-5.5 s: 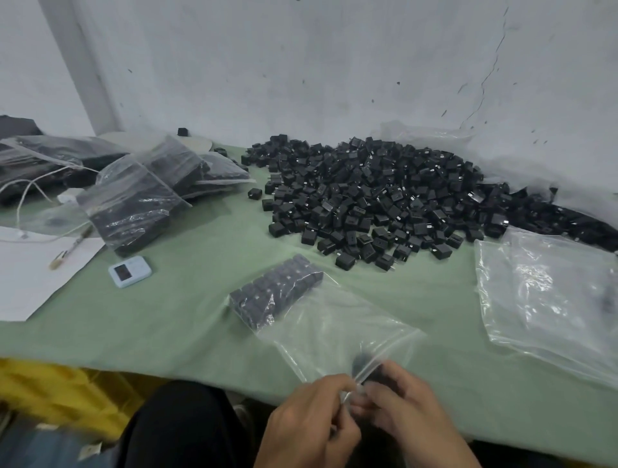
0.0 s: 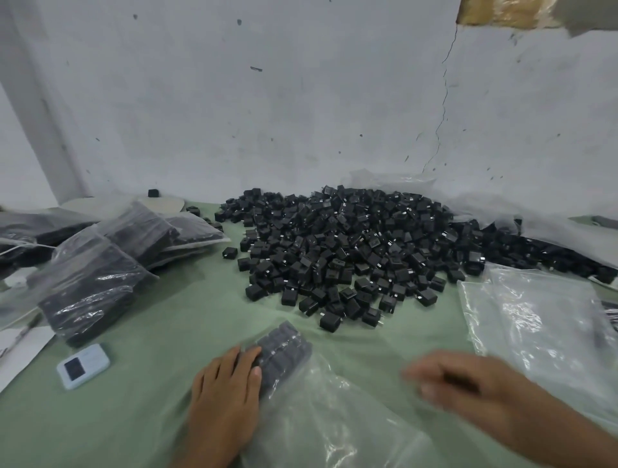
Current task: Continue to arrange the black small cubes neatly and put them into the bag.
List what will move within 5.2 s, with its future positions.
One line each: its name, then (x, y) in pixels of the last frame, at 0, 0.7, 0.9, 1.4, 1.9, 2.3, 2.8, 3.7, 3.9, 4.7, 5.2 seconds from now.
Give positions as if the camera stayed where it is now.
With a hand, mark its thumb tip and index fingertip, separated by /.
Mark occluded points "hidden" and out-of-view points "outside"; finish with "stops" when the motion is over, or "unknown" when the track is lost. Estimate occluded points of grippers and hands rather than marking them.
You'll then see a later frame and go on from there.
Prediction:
clear zip bag with rows of black cubes: (314, 405) (316, 397) (318, 407) (317, 426) (314, 432) (316, 427) (309, 427) (307, 427) (310, 427) stops
small black cube plug: (353, 310) (362, 307) (420, 315) outside outside (288, 415) (280, 417) (261, 427) (262, 430) (270, 424) (262, 428)
left hand: (251, 358)/(256, 332) (250, 364)/(256, 333) (251, 363)/(255, 339) (252, 366)/(254, 343) (252, 365)/(256, 345) (252, 366)/(255, 346) (243, 364)/(257, 348) (213, 410)/(217, 383) (233, 428)/(224, 385) (242, 443)/(240, 422) (242, 396)/(236, 361)
right hand: (436, 377)/(415, 357) (359, 310)/(356, 296) (425, 314)/(411, 300) outside outside/(341, 452) (294, 411)/(279, 404) (261, 428)/(258, 400) (257, 425)/(246, 408) (255, 439)/(249, 410) (265, 419)/(270, 398) (258, 428)/(258, 403)

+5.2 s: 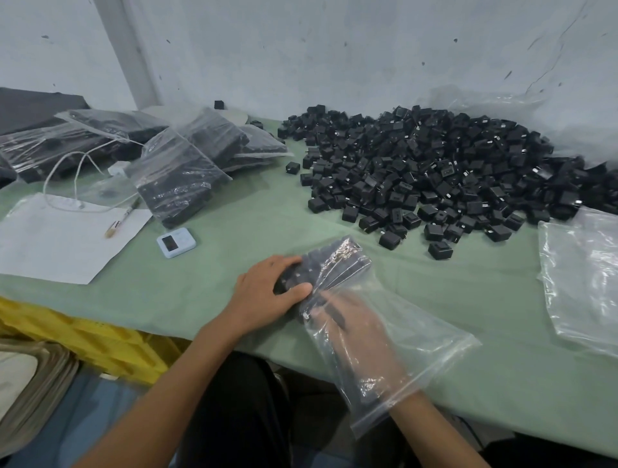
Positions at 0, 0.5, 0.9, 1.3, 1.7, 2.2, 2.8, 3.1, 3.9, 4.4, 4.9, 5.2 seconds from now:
left hand: (308, 282)/(301, 257) (303, 274)/(297, 252) (311, 269)/(290, 264) (314, 271)/(292, 249) (309, 274)/(290, 254) (317, 268)/(288, 250) (311, 266)/(291, 253) (318, 267)/(289, 254) (320, 261)/(310, 242) (364, 255)/(343, 226) (361, 254)/(341, 226) (358, 246)/(340, 227)
right hand: (320, 310)/(319, 293) (309, 317)/(318, 290) (308, 317)/(306, 291) (320, 312)/(318, 301) (337, 291)/(319, 298) (330, 310)/(325, 289) (323, 308)/(319, 298) (317, 314)/(311, 303) (338, 319)/(324, 303) (323, 318)/(316, 289) (448, 393)/(419, 379) (433, 245)/(428, 232)

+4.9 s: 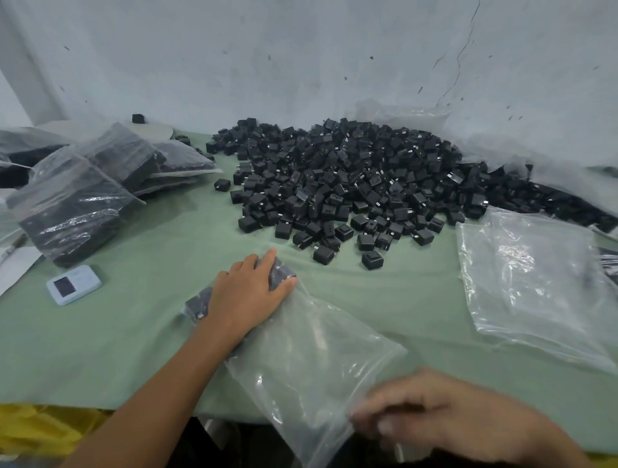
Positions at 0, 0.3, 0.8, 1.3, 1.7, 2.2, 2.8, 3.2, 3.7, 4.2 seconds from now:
small black cube plug: (372, 260) (371, 259) (463, 367) (321, 361) (282, 324) (271, 327) (256, 325) (253, 324) (254, 326) hidden
left hand: (293, 274)/(272, 246) (289, 267)/(271, 247) (282, 263)/(272, 253) (278, 260)/(271, 268) (279, 261)/(271, 267) (279, 260)/(270, 272) (264, 249)/(257, 282) (258, 263)/(273, 254) (254, 270)/(251, 270) (257, 273)/(252, 258)
right hand: (376, 424)/(348, 412) (365, 256)/(359, 243) (460, 346)/(439, 350) (316, 376)/(302, 363) (279, 335)/(281, 332) (261, 326)/(271, 319) (263, 339)/(255, 310) (278, 346)/(264, 311) (263, 356)/(258, 313) (343, 449)/(325, 443)

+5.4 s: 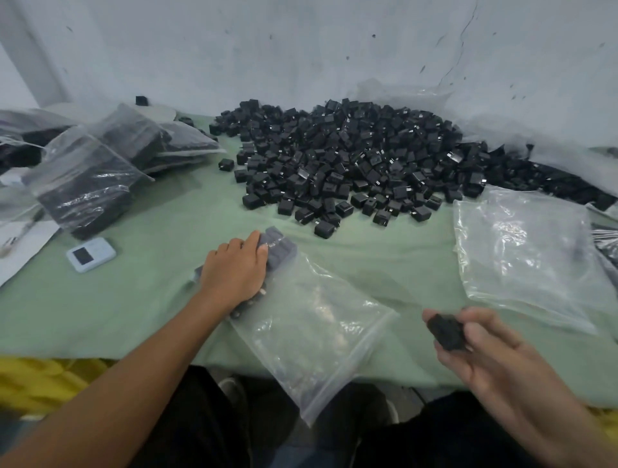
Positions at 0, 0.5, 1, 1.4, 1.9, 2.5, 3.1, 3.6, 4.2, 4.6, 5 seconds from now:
small black cube plug: (447, 331) (309, 315) (281, 278) (276, 282) (277, 285) hidden hidden hidden hidden hidden hidden
small black cube plug: (324, 229) (324, 229) (324, 229) (324, 229) (324, 229) (324, 229) (314, 229) (442, 334) (305, 294) (291, 269) (286, 274)
left hand: (261, 244)/(256, 233) (261, 244)/(256, 235) (260, 245)/(255, 242) (259, 244)/(256, 242) (266, 240)/(257, 232) (274, 248)/(256, 230) stops
right hand: (465, 335)/(456, 320) (310, 320)/(300, 307) (289, 283)/(280, 262) (284, 284)/(270, 280) (284, 289)/(275, 280) (304, 346)/(291, 315) (312, 227)/(309, 224) (446, 321)/(426, 316) (297, 299)/(290, 288) (293, 262)/(283, 256) (292, 264)/(284, 274)

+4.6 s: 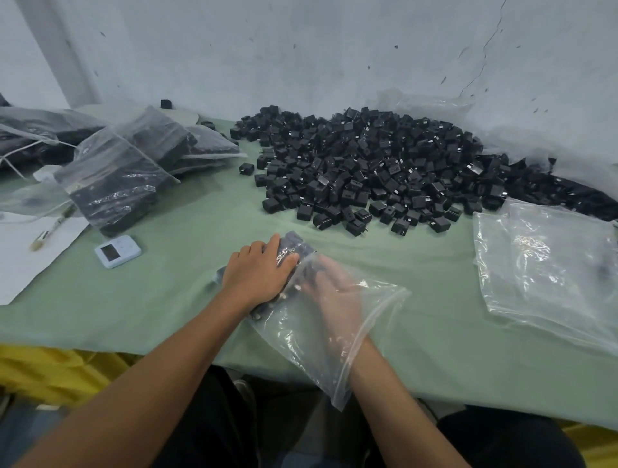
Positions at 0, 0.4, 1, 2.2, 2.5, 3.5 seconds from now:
small black cube plug: (355, 228) (355, 228) (355, 228) (355, 228) (352, 219) (356, 333)
left hand: (293, 252)/(276, 235) (292, 252)/(277, 235) (289, 252)/(273, 252) (303, 249)/(286, 225) stops
right hand: (314, 267)/(305, 260) (314, 269)/(304, 279) (289, 283)/(295, 277) (432, 311)/(420, 305) (345, 222)/(353, 213) (361, 344)/(352, 321)

